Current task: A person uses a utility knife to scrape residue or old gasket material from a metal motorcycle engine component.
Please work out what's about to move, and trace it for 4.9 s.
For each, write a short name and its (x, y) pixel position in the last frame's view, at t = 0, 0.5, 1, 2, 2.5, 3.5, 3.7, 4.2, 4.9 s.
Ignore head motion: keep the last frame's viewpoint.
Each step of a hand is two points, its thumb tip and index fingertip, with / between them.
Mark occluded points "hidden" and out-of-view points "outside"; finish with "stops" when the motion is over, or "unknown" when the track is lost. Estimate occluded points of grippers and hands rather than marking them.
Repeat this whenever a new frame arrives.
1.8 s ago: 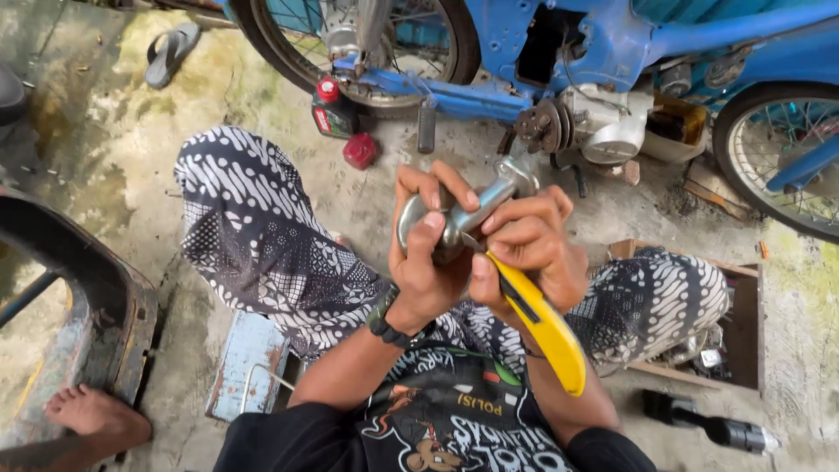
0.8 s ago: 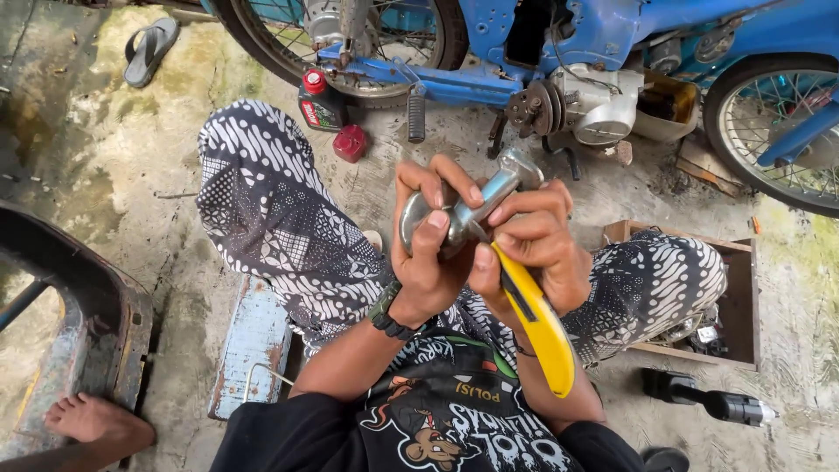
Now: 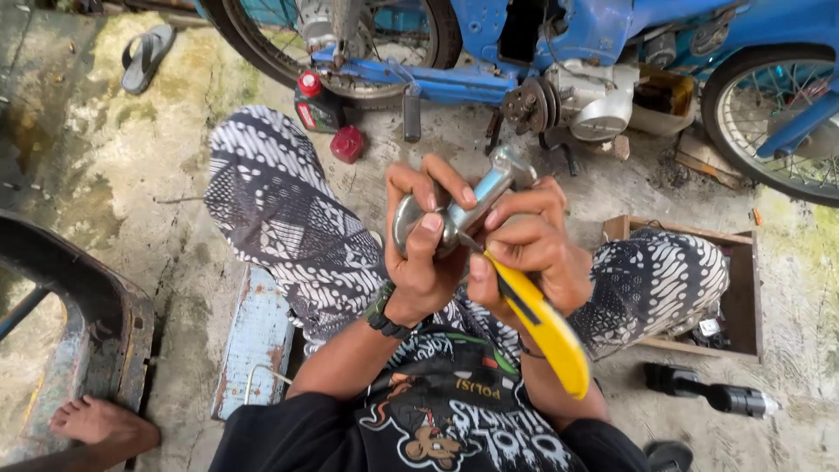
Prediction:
left hand: (432, 212)/(426, 207) (430, 215)/(427, 209) (432, 205)/(426, 202) (429, 215)/(426, 210) (428, 215)/(423, 212) (435, 210)/(426, 208) (430, 211)/(424, 209) (427, 212)/(419, 208) (397, 227)/(428, 216)

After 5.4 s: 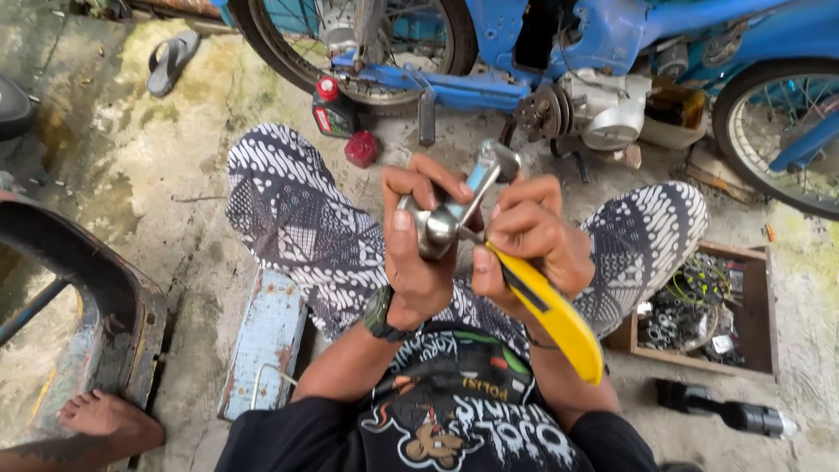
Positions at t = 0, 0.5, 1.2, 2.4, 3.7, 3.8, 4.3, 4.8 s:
shiny metal engine part with round flange: (452, 216) (447, 211) (436, 193) (490, 254) (430, 166) (431, 169) (453, 193) (447, 194)
yellow utility knife: (547, 305) (553, 293) (523, 258) (569, 239) (549, 173) (529, 185) (532, 203) (523, 209)
left hand: (400, 208)/(429, 207) (398, 197)/(424, 193) (400, 177)/(412, 179) (459, 307)/(430, 290) (450, 202)/(434, 143) (444, 202)/(433, 151) (433, 211)/(451, 187) (441, 219)/(446, 185)
right hand: (473, 238)/(489, 244) (484, 227)/(503, 230) (496, 238)/(520, 191) (539, 228)/(557, 194) (538, 205)/(544, 137) (522, 210)/(540, 157) (503, 201)/(524, 190) (503, 208)/(506, 197)

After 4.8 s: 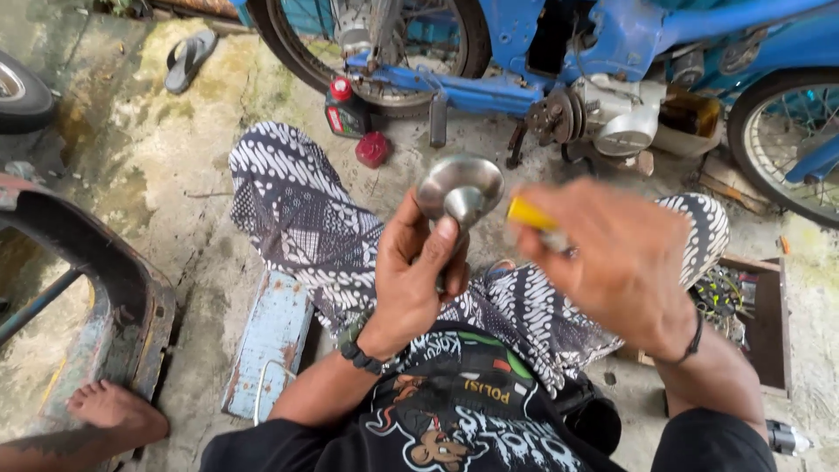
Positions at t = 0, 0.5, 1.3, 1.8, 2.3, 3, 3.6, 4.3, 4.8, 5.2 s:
yellow utility knife: (536, 216) (532, 228) (532, 233) (523, 224) (526, 219) (520, 222) (517, 220) (516, 221) (515, 222) (517, 215)
right hand: (516, 214)/(519, 204) (515, 234)/(513, 213) (505, 237)/(511, 209) (484, 226)/(500, 208) (487, 217)/(498, 201) (483, 219)/(494, 207) (480, 217)/(494, 206) (485, 216)/(495, 203) (479, 221)/(492, 205) (483, 212)/(494, 198)

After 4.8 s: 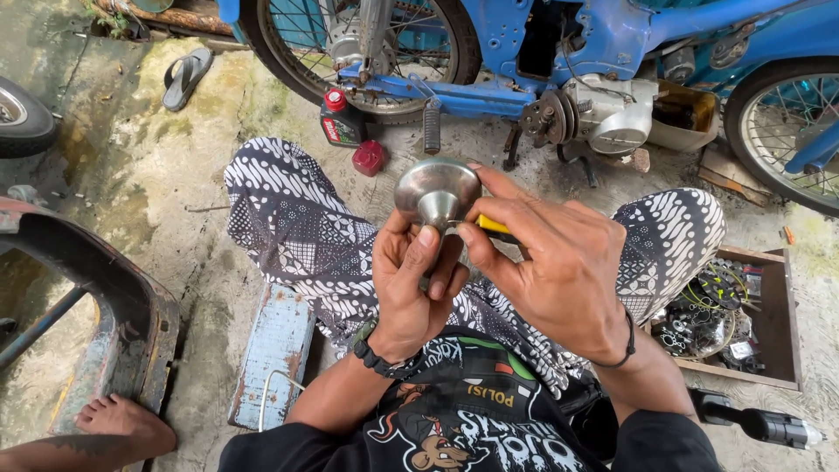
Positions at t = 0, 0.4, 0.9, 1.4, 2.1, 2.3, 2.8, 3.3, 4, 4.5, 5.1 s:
shiny metal engine part with round flange: (437, 203) (437, 204) (435, 206) (436, 206) (440, 202) (441, 199) (440, 198) (446, 199) (459, 211) (459, 205) (455, 197)
yellow utility knife: (499, 227) (502, 220) (495, 234) (500, 225) (503, 224) (503, 226) (503, 223) (501, 234) (537, 247) (523, 252) (524, 239)
left hand: (431, 234)/(434, 199) (431, 232)/(434, 203) (427, 237)/(433, 208) (429, 238)/(434, 209) (435, 232)/(438, 204) (434, 230)/(442, 198) (435, 230)/(437, 198) (435, 232)/(444, 197) (440, 243)/(458, 208) (447, 238)/(459, 205) (442, 231)/(453, 205)
right hand: (463, 227)/(476, 211) (467, 219)/(478, 204) (456, 237)/(474, 216) (462, 223)/(480, 209) (466, 218)/(480, 201) (468, 219)/(480, 210) (466, 218)/(481, 206) (466, 223)/(481, 220) (488, 243)/(517, 217) (476, 244)/(507, 243) (478, 224)/(512, 228)

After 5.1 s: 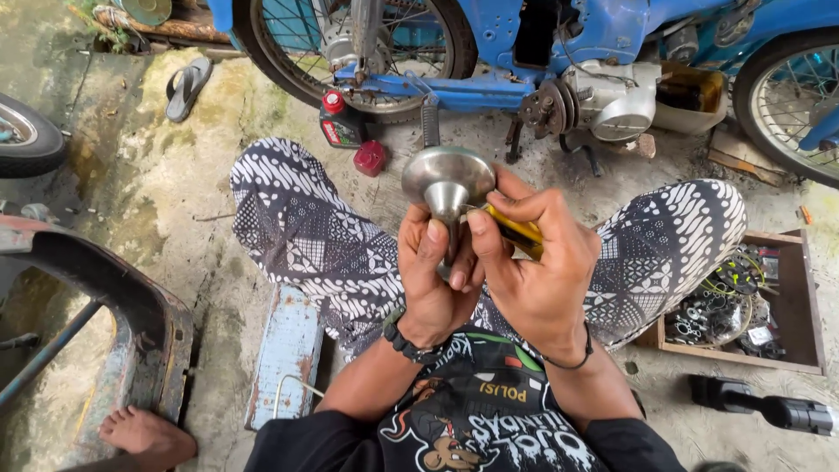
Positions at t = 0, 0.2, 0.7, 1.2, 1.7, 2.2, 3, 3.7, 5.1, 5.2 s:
shiny metal engine part with round flange: (447, 193) (445, 195) (448, 197) (452, 202) (465, 212) (467, 213) (465, 207) (442, 202) stops
yellow utility knife: (516, 231) (515, 235) (515, 234) (528, 234) (546, 227) (550, 233) (543, 221) (535, 227) (518, 235) (514, 239)
left hand: (436, 227)/(446, 200) (434, 232)/(443, 198) (435, 231)/(445, 206) (448, 237)/(455, 195) (464, 246)/(463, 202) (467, 246)/(466, 205) (468, 239)/(463, 200) (459, 239)/(441, 208) (466, 233)/(431, 170) (464, 233)/(430, 168)
right hand: (469, 219)/(504, 221) (468, 226)/(500, 229) (470, 223)/(502, 225) (481, 225)/(512, 223) (500, 223)/(531, 221) (501, 232)/(537, 222) (497, 222)/(534, 212) (485, 229)/(511, 207) (473, 231)/(478, 213) (471, 238)/(473, 212)

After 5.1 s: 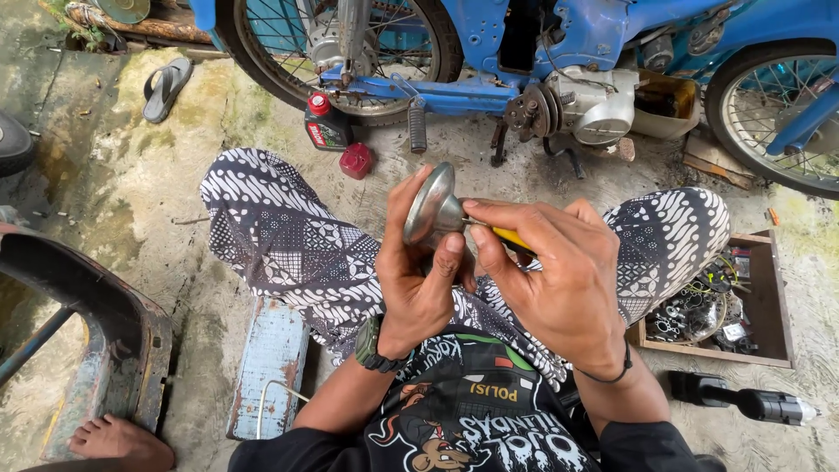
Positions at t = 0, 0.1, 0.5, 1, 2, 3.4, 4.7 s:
shiny metal engine part with round flange: (438, 211) (436, 210) (441, 215) (437, 212) (447, 214) (454, 219) (444, 218)
yellow utility knife: (514, 239) (510, 243) (515, 241) (515, 234) (532, 231) (536, 229) (526, 227)
left hand: (461, 236)/(427, 173) (459, 236)/(425, 171) (465, 242)/(429, 173) (456, 237)/(419, 164) (459, 239)/(439, 163) (465, 247)/(453, 168) (446, 246)/(435, 167)
right hand: (470, 234)/(474, 216) (467, 241)/(470, 215) (474, 239)/(473, 214) (482, 234)/(483, 220) (479, 219)/(470, 202) (484, 234)/(477, 213) (473, 233)/(462, 215)

